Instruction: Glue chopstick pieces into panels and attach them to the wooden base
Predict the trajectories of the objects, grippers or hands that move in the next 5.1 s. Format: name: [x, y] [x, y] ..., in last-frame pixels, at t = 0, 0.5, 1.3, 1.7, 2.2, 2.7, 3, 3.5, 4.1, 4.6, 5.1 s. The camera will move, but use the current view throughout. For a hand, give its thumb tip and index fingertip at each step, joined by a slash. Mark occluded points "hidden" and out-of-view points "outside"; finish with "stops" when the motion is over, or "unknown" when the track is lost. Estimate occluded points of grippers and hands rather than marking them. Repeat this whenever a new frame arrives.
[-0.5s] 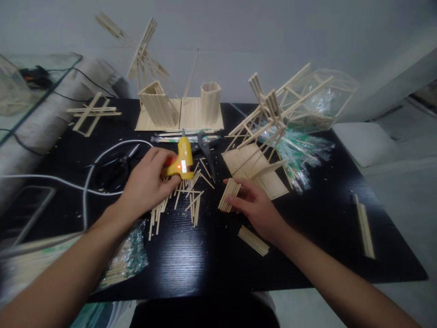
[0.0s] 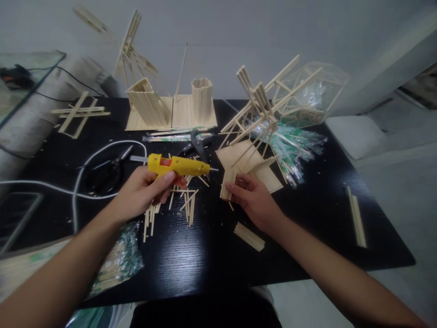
yellow hot glue gun: [174, 167] [180, 178] [180, 178] [179, 176] [176, 171] [172, 164] [152, 146] [170, 161] [174, 163] stops
small chopstick panel: [228, 183] [229, 183] [227, 185] [226, 187] [223, 191] [221, 196] [221, 196] [221, 195] [223, 195] [223, 193] [224, 191]
left hand: [175, 174]/[181, 188] [181, 185]/[177, 201] [181, 186]/[173, 202] [181, 183]/[172, 200] [181, 176]/[171, 196] [176, 167]/[173, 188] [165, 158]/[158, 166] [171, 172]/[164, 163] [163, 200]/[153, 203] [154, 204]/[148, 210] [203, 192]/[201, 193]
right hand: [226, 184]/[227, 178] [229, 183]/[231, 179] [226, 185]/[228, 183] [225, 188]/[225, 184] [221, 192]/[222, 187] [219, 198]/[220, 191] [218, 200]/[219, 194] [219, 198]/[220, 192] [221, 198]/[220, 192] stops

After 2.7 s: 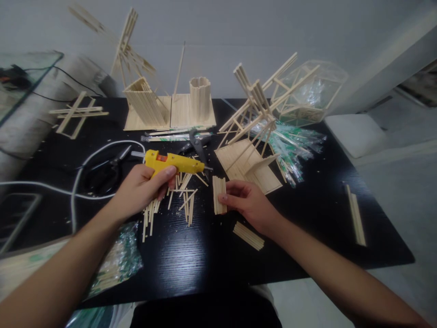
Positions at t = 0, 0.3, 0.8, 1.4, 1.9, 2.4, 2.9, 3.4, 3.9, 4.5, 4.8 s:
yellow hot glue gun: [170, 164] [150, 145] [168, 161] [173, 163] stops
left hand: [174, 167]/[172, 188] [163, 158]/[156, 166] [170, 171]/[163, 162] [162, 200]/[152, 203] [152, 204]/[147, 210] [202, 192]/[200, 193] [203, 193]/[204, 185] [208, 193]/[202, 190] [210, 195]/[205, 193] stops

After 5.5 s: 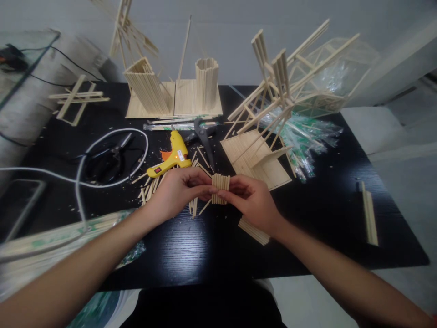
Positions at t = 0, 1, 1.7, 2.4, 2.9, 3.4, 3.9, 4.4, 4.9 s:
small chopstick panel: [221, 189] [228, 178] [221, 187] stops
left hand: [219, 190]/[213, 189] [206, 194]/[207, 196] [212, 191]/[213, 192] [214, 190]/[214, 191] [214, 191]/[215, 191] [213, 193]/[217, 191] stops
right hand: [216, 194]/[220, 189] [225, 183]/[228, 179] [218, 191]/[218, 189] [218, 192]/[217, 190] [218, 191]/[217, 189] [214, 198]/[217, 185] [212, 193]/[214, 191] [213, 194]/[213, 190] [227, 191]/[227, 175]

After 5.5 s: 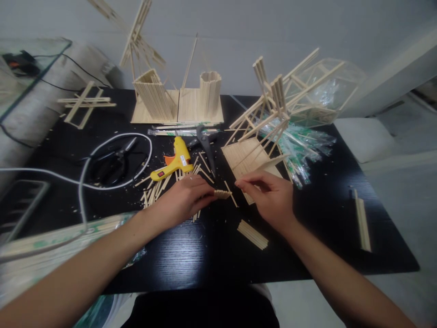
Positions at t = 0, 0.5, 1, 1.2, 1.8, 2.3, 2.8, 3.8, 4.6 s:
left hand: [217, 198]/[223, 195] [216, 198]/[221, 194] [216, 197]/[222, 196] [216, 198]/[222, 195] [215, 197]/[222, 195] [216, 197]/[214, 199] [216, 198]/[216, 196] [214, 194]/[212, 194] [201, 167]/[205, 169]
right hand: [237, 181]/[239, 182] [246, 175]/[249, 198] [232, 184]/[230, 183] [236, 180]/[236, 189] [235, 178]/[232, 179] [223, 194]/[225, 184] [223, 193]/[229, 198] [217, 200]/[224, 202] [222, 193]/[227, 188]

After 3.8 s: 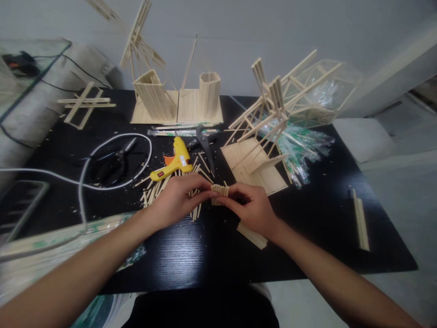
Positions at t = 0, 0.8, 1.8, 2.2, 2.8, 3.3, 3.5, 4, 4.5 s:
yellow hot glue gun: [180, 159] [180, 159] [178, 158] [173, 152] [187, 162] [191, 163] [193, 165] [194, 165] [188, 156]
small chopstick panel: [220, 193] [225, 189] [225, 184] [223, 189] [213, 199] [212, 201] [210, 202] [210, 202] [272, 182]
left hand: [214, 194]/[212, 194] [201, 167]/[204, 169] [175, 170]/[172, 159] [190, 170]/[173, 160] [206, 187]/[197, 171] [208, 188]/[200, 172] [208, 191]/[200, 173] [206, 188]/[198, 172] [200, 175]/[192, 169]
right hand: [217, 199]/[223, 201] [222, 193]/[226, 188] [225, 191]/[227, 180] [223, 196]/[223, 185] [212, 209]/[213, 196] [212, 209]/[212, 198] [211, 210]/[212, 198] [211, 210]/[212, 199] [262, 185]/[270, 184]

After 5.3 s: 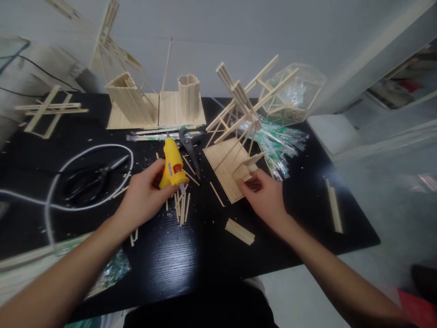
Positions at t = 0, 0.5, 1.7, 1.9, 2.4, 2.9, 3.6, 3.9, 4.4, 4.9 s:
yellow hot glue gun: [173, 165] [174, 166] [170, 175] [171, 178] [169, 179] [169, 178] [174, 182] [175, 184] [179, 187] [162, 167]
small chopstick panel: [243, 173] [231, 176] [231, 175] [233, 175] [231, 180] [231, 180] [232, 177] [233, 178] [235, 175] [240, 174]
wooden base with chopstick windmill frame: [238, 136] [226, 136] stops
left hand: [184, 182]/[176, 178] [182, 183]/[176, 179] [173, 179]/[180, 198] [176, 182]/[180, 200] [173, 182]/[176, 201] [174, 181]/[174, 201] [177, 188]/[174, 207] [178, 189]/[174, 207] [185, 194]/[178, 209] [170, 171]/[173, 187]
right hand: [239, 181]/[249, 188] [231, 183]/[238, 190] [229, 182]/[230, 173] [230, 182]/[232, 174] [229, 186]/[234, 167] [229, 186]/[234, 167] [229, 185]/[234, 167] [230, 183]/[235, 168] [234, 179]/[238, 163] [238, 176]/[249, 164]

